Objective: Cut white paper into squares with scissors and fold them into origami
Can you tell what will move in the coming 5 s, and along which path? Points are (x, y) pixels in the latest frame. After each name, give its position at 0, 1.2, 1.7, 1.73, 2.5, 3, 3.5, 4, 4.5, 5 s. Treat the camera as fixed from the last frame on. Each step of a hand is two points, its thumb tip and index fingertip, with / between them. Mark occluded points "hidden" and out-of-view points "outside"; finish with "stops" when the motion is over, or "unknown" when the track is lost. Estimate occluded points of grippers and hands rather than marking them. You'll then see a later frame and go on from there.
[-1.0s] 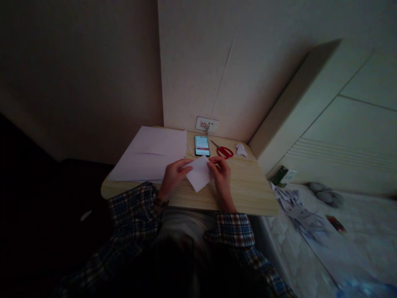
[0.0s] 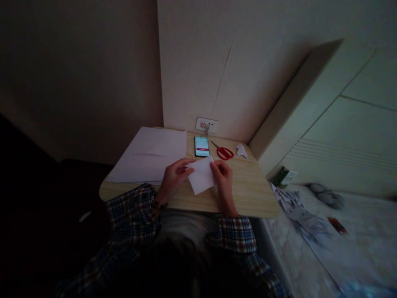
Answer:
folded white paper square: (201, 175) (203, 190) (203, 185) (204, 183) (207, 164) (207, 175) (202, 185) (202, 177) (198, 173) (201, 176)
left hand: (195, 169)/(195, 163) (194, 175)/(196, 176) (191, 175)/(192, 174) (191, 174)/(191, 173) (191, 174)/(191, 164) (190, 172)/(188, 172) (195, 170)/(192, 170) (199, 178)/(193, 170) (191, 171)/(187, 164) (193, 173)/(190, 167)
right hand: (211, 164)/(211, 169) (209, 169)/(205, 171) (222, 166)/(217, 162) (225, 165)/(220, 160) (221, 168)/(218, 171) (220, 173)/(213, 173) (211, 172)/(212, 173) (213, 171)/(217, 164) (208, 173)/(213, 177) (208, 175)/(210, 174)

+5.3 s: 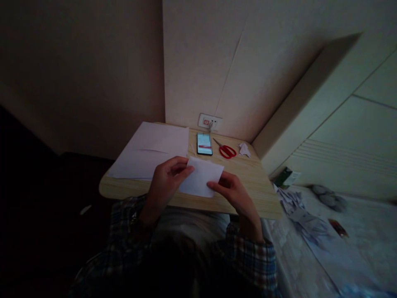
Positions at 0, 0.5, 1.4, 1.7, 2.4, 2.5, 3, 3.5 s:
folded white paper square: (201, 178) (202, 181) (200, 173) (200, 176) (199, 181) (199, 180) (198, 172) (195, 167)
left hand: (195, 168)/(191, 166) (195, 167)/(193, 165) (191, 172)/(194, 182) (192, 172)/(192, 163) (195, 169)/(192, 154) (196, 170)/(190, 152) (196, 170)/(191, 160) (192, 165)/(196, 149)
right hand: (207, 182)/(205, 178) (210, 177)/(215, 183) (219, 176)/(214, 181) (219, 176)/(215, 185) (218, 178)/(215, 185) (219, 178)/(215, 186) (208, 176)/(208, 177) (221, 161)/(221, 158)

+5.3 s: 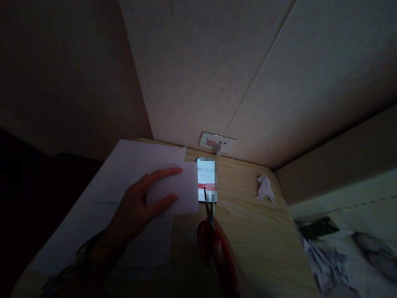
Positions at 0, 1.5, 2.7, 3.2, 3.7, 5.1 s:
folded white paper square: (174, 189) (173, 190) (176, 195) (178, 198) (180, 201) (183, 208)
red-handled scissors: (212, 233) (199, 237) (200, 235) (201, 231) (205, 226) (209, 226)
left hand: (178, 192)/(178, 171) (178, 194)/(179, 171) (182, 199)/(182, 174) (182, 203)/(185, 178) (185, 206)/(187, 182) (189, 215)/(192, 187)
right hand: (214, 241)/(200, 243) (196, 248)/(187, 251) (195, 241)/(188, 245) (194, 235)/(188, 241) (198, 230)/(192, 241) (199, 228)/(197, 240)

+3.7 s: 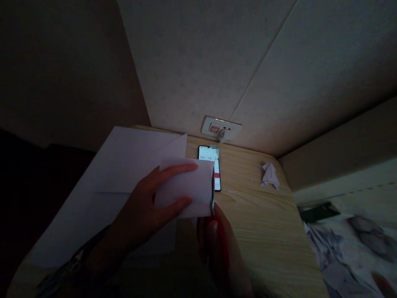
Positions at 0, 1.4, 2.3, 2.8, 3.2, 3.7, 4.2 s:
folded white paper square: (185, 188) (189, 195) (181, 183) stops
red-handled scissors: (214, 214) (219, 212) (213, 237) stops
left hand: (192, 194)/(192, 168) (197, 202)/(198, 173) (187, 190)/(187, 161) (189, 192)/(189, 162) stops
right hand: (206, 218)/(198, 228) (208, 216)/(204, 227) (212, 251)/(201, 244) (207, 248)/(199, 248) (207, 247)/(198, 247) (210, 248)/(200, 250) (209, 247)/(198, 251)

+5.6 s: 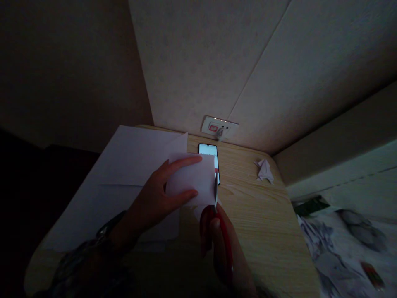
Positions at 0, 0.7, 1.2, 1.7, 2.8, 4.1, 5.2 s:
folded white paper square: (192, 180) (192, 181) (194, 183) (192, 183) (194, 187) (175, 167) (187, 177)
red-handled scissors: (216, 216) (216, 216) (221, 210) (218, 212) (219, 210) hidden (246, 194)
left hand: (198, 188)/(199, 159) (199, 189)/(199, 158) (200, 193)/(201, 161) (197, 187)/(201, 163) (200, 193)/(204, 166) (175, 164)/(172, 149) (188, 168)/(189, 156)
right hand: (210, 216)/(204, 227) (212, 218)/(202, 227) (217, 211)/(209, 226) (213, 213)/(204, 222) (213, 212)/(204, 220) unknown

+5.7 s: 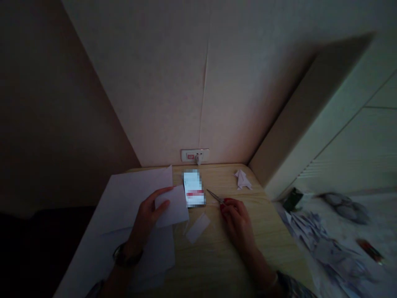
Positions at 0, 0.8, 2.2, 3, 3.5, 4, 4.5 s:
folded white paper square: (172, 206) (173, 209) (171, 209) (170, 192) (178, 198) (185, 193) (187, 189)
left hand: (168, 199)/(170, 190) (172, 201)/(174, 192) (167, 200)/(170, 192) (168, 184)/(168, 177) (178, 190)/(179, 182) (180, 190)/(172, 173) (175, 187)/(179, 191)
right hand: (225, 211)/(220, 215) (226, 213)/(221, 218) (213, 197)/(208, 187) (190, 201)/(187, 189) (198, 192)/(192, 187) (194, 194)/(196, 199) (200, 190)/(200, 198)

